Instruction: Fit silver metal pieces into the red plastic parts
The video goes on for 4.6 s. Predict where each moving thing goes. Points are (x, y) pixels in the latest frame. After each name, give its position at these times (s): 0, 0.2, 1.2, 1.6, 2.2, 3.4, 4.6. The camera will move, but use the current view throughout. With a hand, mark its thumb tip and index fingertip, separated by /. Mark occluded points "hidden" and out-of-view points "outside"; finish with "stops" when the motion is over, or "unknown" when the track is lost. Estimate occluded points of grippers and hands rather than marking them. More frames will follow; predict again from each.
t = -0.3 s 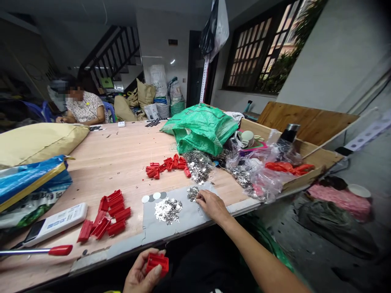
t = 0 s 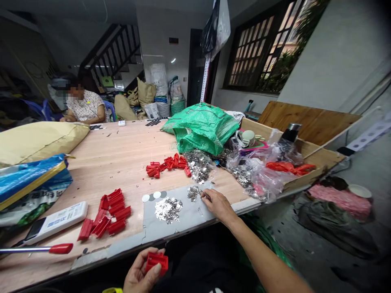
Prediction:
red plastic part: (157, 263) (158, 263) (157, 258) (152, 261) (154, 256) (146, 243) (144, 239)
small thin screwdriver: (206, 197) (211, 200) (227, 208) (208, 209) (186, 209) (164, 228) (170, 221)
left hand: (160, 261)/(156, 251) (160, 261)/(156, 251) (160, 260)/(156, 247) (156, 265)/(152, 250) (158, 259)/(153, 243) (152, 245)/(147, 231) (149, 241)/(146, 229)
right hand: (205, 198)/(202, 198) (210, 201)/(207, 201) (220, 208)/(221, 210) (163, 175)/(162, 177) (182, 211)/(183, 213) (158, 232)/(154, 235) (168, 223)/(163, 222)

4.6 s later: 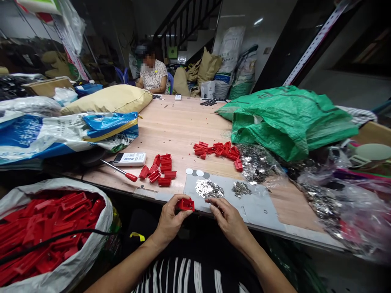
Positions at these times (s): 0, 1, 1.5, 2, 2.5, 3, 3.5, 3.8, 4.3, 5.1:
red plastic part: (186, 204) (184, 201) (184, 198) (186, 196) (191, 198) (189, 198) (190, 199) stops
small thin screwdriver: (213, 203) (203, 186) (205, 183) (201, 201) (199, 210) (207, 204) (201, 205) (199, 205) (207, 203) (199, 206)
left hand: (191, 209)/(189, 198) (187, 207)/(188, 195) (187, 202)/(185, 188) (189, 199)/(188, 184) (194, 200)/(195, 187) (194, 205)/(195, 193) (194, 205)/(199, 192) (193, 204)/(199, 193) stops
right hand: (211, 204)/(205, 201) (201, 186)/(200, 186) (204, 186)/(202, 186) (197, 200)/(194, 201) (195, 211)/(191, 213) (208, 205)/(201, 201) (204, 206)/(198, 206) (203, 206)/(199, 208) (204, 202)/(199, 201) (202, 206)/(198, 208)

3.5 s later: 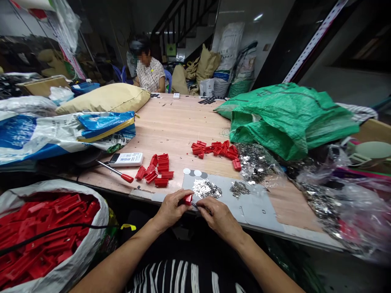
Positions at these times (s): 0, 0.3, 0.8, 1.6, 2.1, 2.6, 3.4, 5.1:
red plastic part: (186, 199) (187, 200) (186, 200) (187, 201) (187, 202) (188, 201) (181, 203) (167, 186)
small thin screwdriver: (198, 206) (196, 206) (204, 204) (196, 207) (196, 207) (194, 207) (191, 206) (237, 193)
left hand: (190, 206)/(195, 192) (190, 205)/(195, 193) (191, 207)/(193, 196) (191, 207)/(195, 196) (190, 209)/(194, 198) (190, 208)/(195, 195) (178, 196)/(180, 197) (172, 193)/(165, 179)
right hand: (201, 207)/(195, 206) (200, 207)/(195, 209) (201, 203)/(196, 202) (199, 207)/(194, 209) (198, 208)/(195, 209) (196, 207)/(191, 205) (189, 208)/(182, 197) (232, 193)/(230, 185)

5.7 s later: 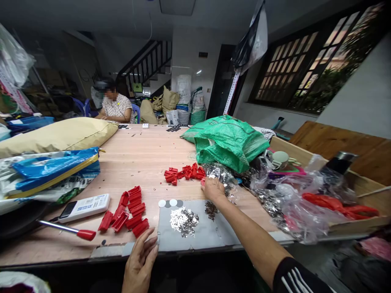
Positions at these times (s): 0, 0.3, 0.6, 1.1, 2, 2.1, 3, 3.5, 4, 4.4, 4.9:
red plastic part: (203, 184) (183, 199) (169, 249) (169, 255) (166, 253) (165, 253) (166, 255) (167, 251) (167, 249) (169, 255) (170, 259)
small thin screwdriver: hidden hidden hidden hidden hidden hidden (241, 211) (226, 216) (191, 241) (185, 249) (193, 245)
left hand: (155, 245)/(151, 230) (159, 240)/(154, 227) (175, 257)/(166, 230) (177, 262)/(171, 239) (161, 242)/(162, 234) (163, 244)/(162, 237) (169, 250)/(160, 241) (172, 253)/(163, 239) (176, 254)/(171, 236) (178, 259)/(173, 239) (179, 264)/(175, 244)
right hand: (203, 186)/(205, 183) (186, 203)/(185, 201) (167, 248)/(173, 258) (194, 241)/(191, 240) (217, 216)/(216, 218) (221, 218)/(219, 219) (235, 213)/(232, 209) (215, 219)/(214, 219) (187, 244)/(184, 245) (179, 249)/(175, 254) (179, 250)/(184, 249)

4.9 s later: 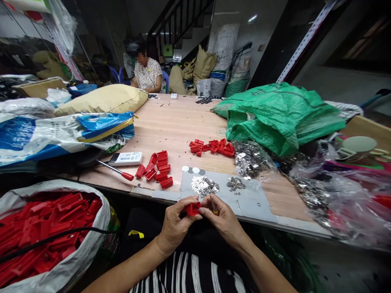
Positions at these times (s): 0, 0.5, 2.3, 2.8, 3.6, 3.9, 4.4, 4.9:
red plastic part: (193, 209) (197, 221) hidden (185, 207) stops
small thin screwdriver: (214, 207) (213, 217) (309, 219) (226, 202) (223, 195) (224, 197) (228, 197) (228, 198)
left hand: (200, 216)/(198, 201) (205, 230)/(206, 216) unknown
right hand: (200, 206)/(204, 208) (203, 220)/(205, 218) (293, 203)/(294, 206) (223, 202)/(219, 200) (220, 196)/(220, 196) (222, 197)/(218, 197) (225, 197)/(221, 198) (225, 199)/(223, 200)

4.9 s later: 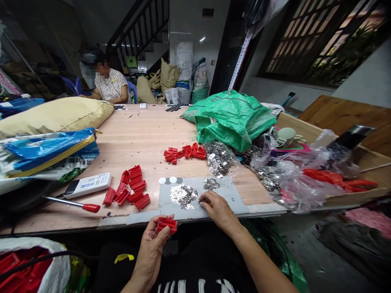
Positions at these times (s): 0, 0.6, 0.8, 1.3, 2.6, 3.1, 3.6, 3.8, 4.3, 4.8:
red plastic part: (167, 225) (167, 227) (167, 226) (166, 219) (171, 215) (164, 212) (166, 212) (166, 212) (166, 212) (158, 213)
small thin screwdriver: (205, 200) (205, 201) (205, 200) (205, 199) (183, 220) (180, 212) (179, 216) (179, 216) (176, 216) (189, 178)
left hand: (168, 224)/(165, 217) (168, 225)/(166, 217) (168, 224)/(165, 218) (167, 218)/(163, 204) (174, 220)/(172, 201) (172, 219)/(170, 205) (173, 219)/(173, 202) (173, 219)/(173, 202) (173, 219)/(173, 204) (166, 217)/(161, 205)
right hand: (203, 202)/(201, 203) (203, 203)/(201, 204) (203, 203)/(202, 205) (199, 199)/(199, 202) (177, 224)/(181, 223) (182, 214)/(175, 211) (182, 216)/(175, 217) (182, 216)/(175, 218) (179, 217)/(172, 219) (181, 180)/(184, 184)

